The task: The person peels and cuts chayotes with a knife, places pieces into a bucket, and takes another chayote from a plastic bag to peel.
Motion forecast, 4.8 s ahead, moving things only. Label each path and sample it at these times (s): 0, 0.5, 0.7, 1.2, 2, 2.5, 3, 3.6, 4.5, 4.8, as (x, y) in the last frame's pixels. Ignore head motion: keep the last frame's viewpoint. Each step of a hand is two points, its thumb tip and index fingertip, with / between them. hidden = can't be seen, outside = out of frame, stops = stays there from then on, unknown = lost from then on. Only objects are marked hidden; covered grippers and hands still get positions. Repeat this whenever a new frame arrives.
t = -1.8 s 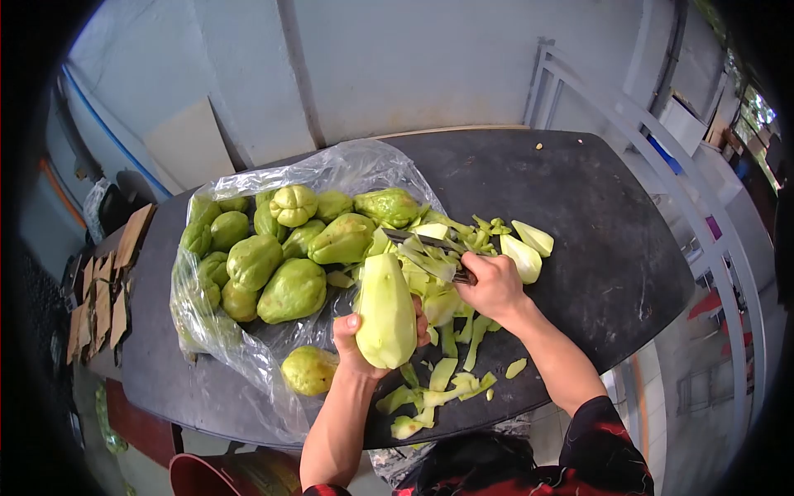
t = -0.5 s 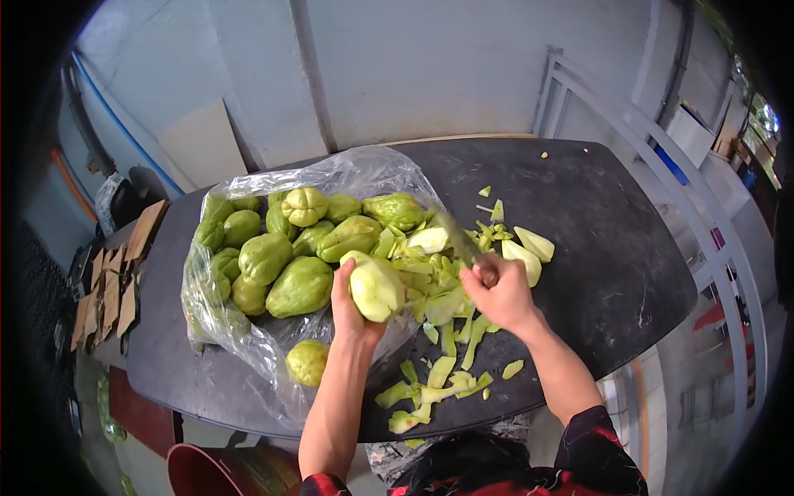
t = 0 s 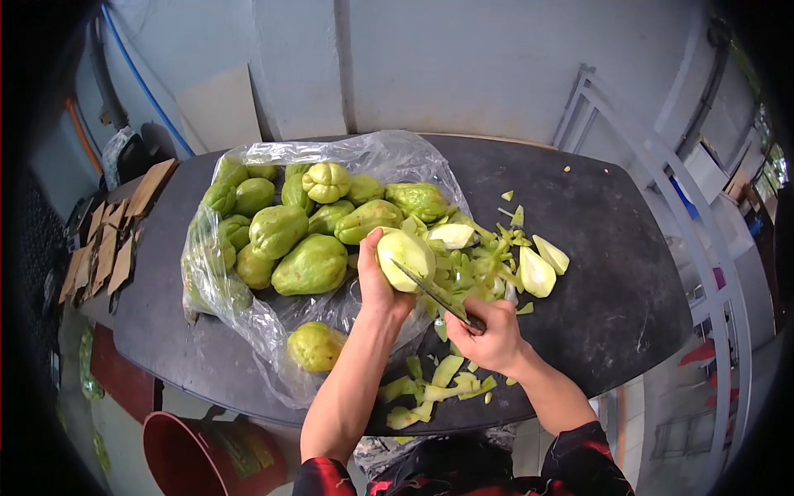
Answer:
cleaver knife with wooden handle: (437, 295) (437, 299) (443, 301) (444, 294) (445, 304) (438, 302) (480, 276) (480, 271) (487, 266) (487, 266)
peeled chayote: (404, 259) (402, 262) (402, 262) (411, 269) (418, 292) (419, 295) (437, 291) (443, 286) stops
left hand: (373, 231)/(403, 234) (361, 235)/(393, 231) (363, 234)/(381, 226) (383, 242)/(375, 225) (386, 251)/(396, 252) (380, 252)/(394, 249) (426, 282)/(426, 252) (444, 286)/(445, 269) (449, 308)/(433, 260) (448, 298)/(434, 258)
right hand: (446, 315)/(468, 327) (441, 317)/(464, 328) (446, 316)/(464, 328) (448, 319)/(465, 329) (449, 330)/(464, 335) (443, 331)/(454, 332) (466, 326)/(470, 321) (465, 335)/(484, 333) (480, 338)/(489, 338) (466, 342)/(482, 344)

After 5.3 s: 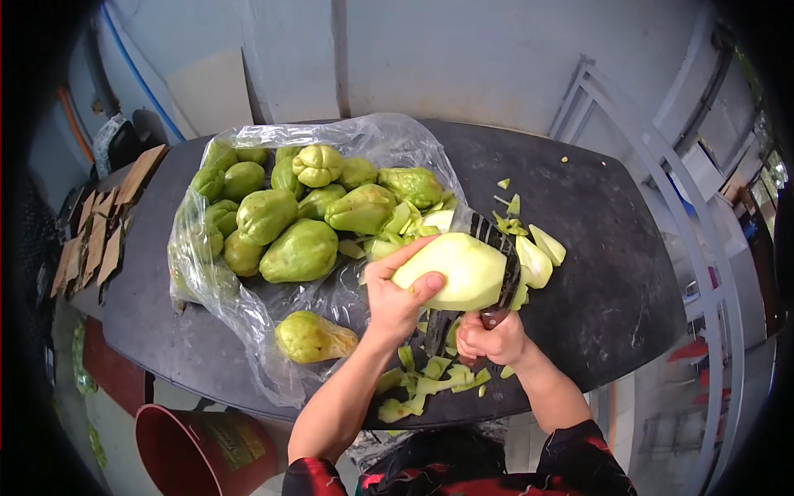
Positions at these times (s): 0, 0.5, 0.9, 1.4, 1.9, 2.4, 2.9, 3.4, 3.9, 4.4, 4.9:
cleaver knife with wooden handle: (495, 254) (481, 246) (488, 286) (482, 290) (477, 293) (471, 301) (446, 310) (500, 245) (495, 253) (454, 277) (458, 280)
peeled chayote: (454, 272) (454, 280) (456, 265) (444, 275) (440, 280) (439, 278) (416, 251) (414, 247) (377, 250) (385, 249) (383, 252)
peeled chayote half: hidden hidden hidden hidden hidden hidden (466, 254) (470, 236) stops
left hand: (446, 279)/(437, 241) (446, 289)/(433, 243) (417, 265)/(447, 247) (424, 277)/(446, 255) (423, 279)/(440, 255) (431, 272)/(442, 258) (404, 230)/(440, 231) (344, 230)/(394, 218) (352, 230)/(391, 222) (346, 222)/(383, 215) (345, 220)/(383, 216)
right hand: (463, 335)/(482, 338) (473, 337)/(492, 334) (457, 333)/(477, 330) (457, 338)/(479, 337) (457, 339)/(477, 333) (452, 329)/(444, 322) (460, 302)/(475, 312) (497, 248)/(506, 259) (509, 258)/(509, 273) (468, 283)/(468, 289) (473, 287)/(474, 291)

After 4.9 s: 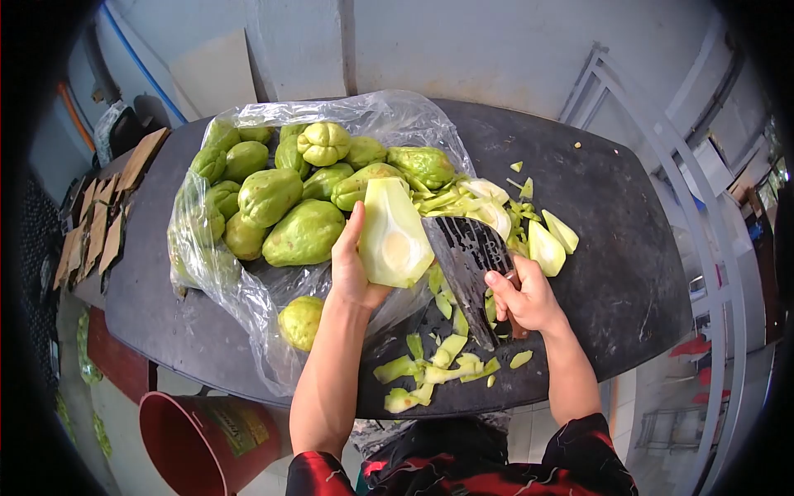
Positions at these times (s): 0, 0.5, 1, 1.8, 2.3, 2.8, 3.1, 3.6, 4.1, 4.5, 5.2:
cleaver knife with wooden handle: (471, 267) (474, 262) (479, 259) (482, 262) (474, 251) (502, 235) (399, 300) (392, 312) (393, 308) (400, 290) (405, 278)
peeled chayote: (393, 236) (410, 241) (430, 254) (433, 260) (428, 250) (389, 233) (361, 236) (347, 240) (348, 240) (385, 245) (402, 243)
left hand: (354, 201)/(394, 196) (370, 210)/(409, 204) (397, 221)/(436, 221) (402, 215)/(442, 208) (395, 221)/(433, 213) (330, 214)/(382, 184) (304, 244)/(339, 198) (298, 250)/(319, 201) (300, 250)/(321, 204) (340, 256)/(355, 216) (365, 247)/(381, 214)
right hand: (487, 274)/(487, 278) (484, 274)/(480, 271) (484, 278)/(482, 285) (486, 280)/(480, 279) (481, 270)/(480, 278) (511, 260)/(512, 263) (435, 329)/(438, 315) (427, 338)/(427, 324) (421, 337)/(427, 323) (435, 324)/(435, 308) (439, 318)/(441, 303)

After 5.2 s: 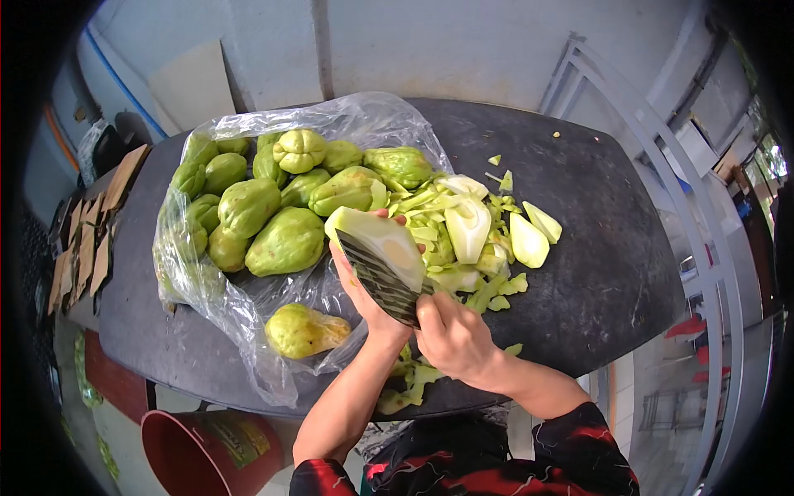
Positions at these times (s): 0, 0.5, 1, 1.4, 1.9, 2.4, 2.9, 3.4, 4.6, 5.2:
cleaver knife with wooden handle: (385, 280) (394, 261) (443, 245) (462, 231) (510, 199) (535, 191) (514, 224) (558, 206) (549, 206) (551, 203)
peeled chayote: (378, 246) (385, 243) (400, 244) (407, 256) (400, 259) (417, 266) (398, 247) (419, 259) hidden hidden
pale chayote core piece: hidden hidden hidden (429, 250) (441, 252) (470, 245) (493, 283) (509, 329) stops
left hand: (342, 252)/(357, 217) (361, 245)/(370, 210) (385, 217)/(397, 202) (394, 224)/(417, 229) (373, 218)/(422, 223) (392, 225)/(440, 230) (380, 222)/(402, 219) (421, 254)/(414, 225) (191, 442)/(196, 443) (200, 433)/(195, 435)
right hand: (422, 317)/(422, 303) (425, 306)/(433, 298) (461, 272)/(465, 258) (471, 257)/(471, 243) (475, 249)/(508, 227) (487, 256)/(519, 223) (508, 282)/(522, 243) (541, 239)/(559, 229) (540, 227)/(551, 220) (541, 230)/(552, 220)

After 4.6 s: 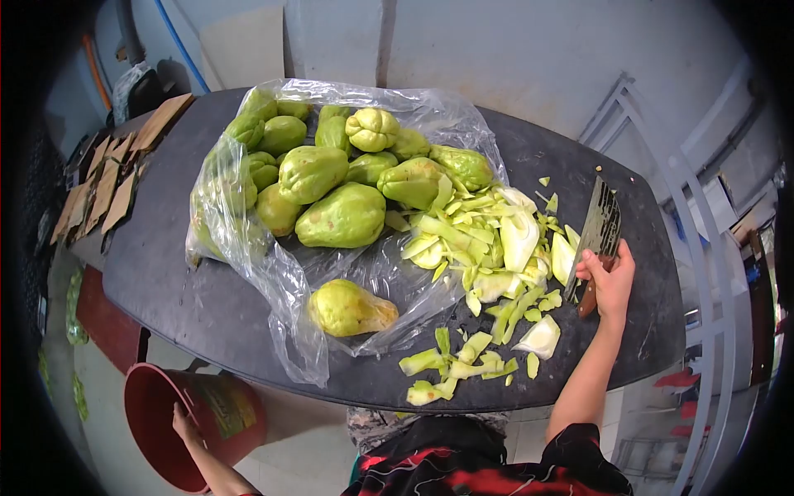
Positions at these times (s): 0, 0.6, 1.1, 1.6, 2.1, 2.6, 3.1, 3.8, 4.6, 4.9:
cleaver knife with wooden handle: (598, 232) (599, 230) (594, 223) (596, 226) (632, 236) (628, 235) (622, 232) (563, 249) (537, 254) (535, 259)
peeled chayote half: (517, 238) (517, 238) (517, 238) (517, 238) (517, 238) (517, 238) (541, 233) (500, 210) (468, 208) (468, 211)
red plastic bucket: (192, 424) (192, 420) (199, 413) (235, 418) (244, 420) stops
left hand: (179, 403)/(183, 404) (191, 395)/(185, 396) (240, 419)/(235, 421) (302, 409)/(296, 410) (355, 369)/(353, 370) (517, 236)/(549, 234) (520, 258)/(535, 218) (470, 171)/(505, 180) (421, 182)/(466, 175) (426, 183)/(466, 177)
right hand: (587, 249)/(596, 245) (587, 252)/(597, 245) (581, 248)/(591, 239) (582, 251)/(593, 246) (623, 257)/(633, 237) (617, 256)/(628, 237) (613, 256)/(623, 237) (584, 274)/(580, 270) (570, 279)/(561, 267) (567, 280)/(559, 275)

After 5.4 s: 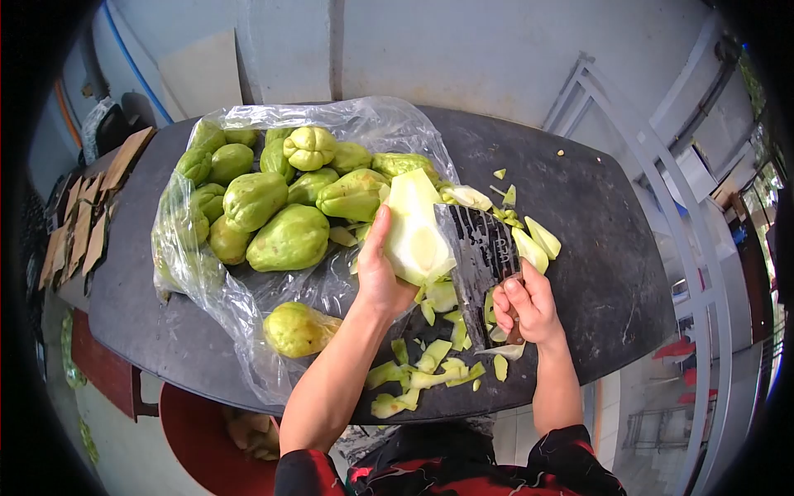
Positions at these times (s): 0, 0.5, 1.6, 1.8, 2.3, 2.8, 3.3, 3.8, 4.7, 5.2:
cleaver knife with wooden handle: (481, 263) (479, 259) (394, 306) (389, 303) (391, 292) (388, 274) (394, 280) (394, 275) (417, 247) (468, 242)
peeled chayote half: (416, 229) (430, 240) (355, 224) (346, 222) (351, 223) (387, 228) (381, 232) (385, 234) (392, 217) (388, 218)
left hand: (378, 206)/(413, 197) (394, 215)/(426, 203) (298, 222)/(339, 188) (292, 227)/(332, 189) (297, 228)/(354, 189) (343, 230)/(379, 202) (333, 227)/(380, 198) (336, 226)/(384, 200) (420, 256)/(392, 175) (373, 250)/(390, 179)
right hand: (506, 279)/(501, 282) (504, 283)/(487, 267) (430, 340)/(426, 322) (422, 337)/(420, 320) (421, 328)/(419, 313) (420, 321)/(420, 298) (424, 325)/(425, 303) (421, 325)/(424, 302) (438, 295)/(451, 289) (495, 270)/(482, 259)

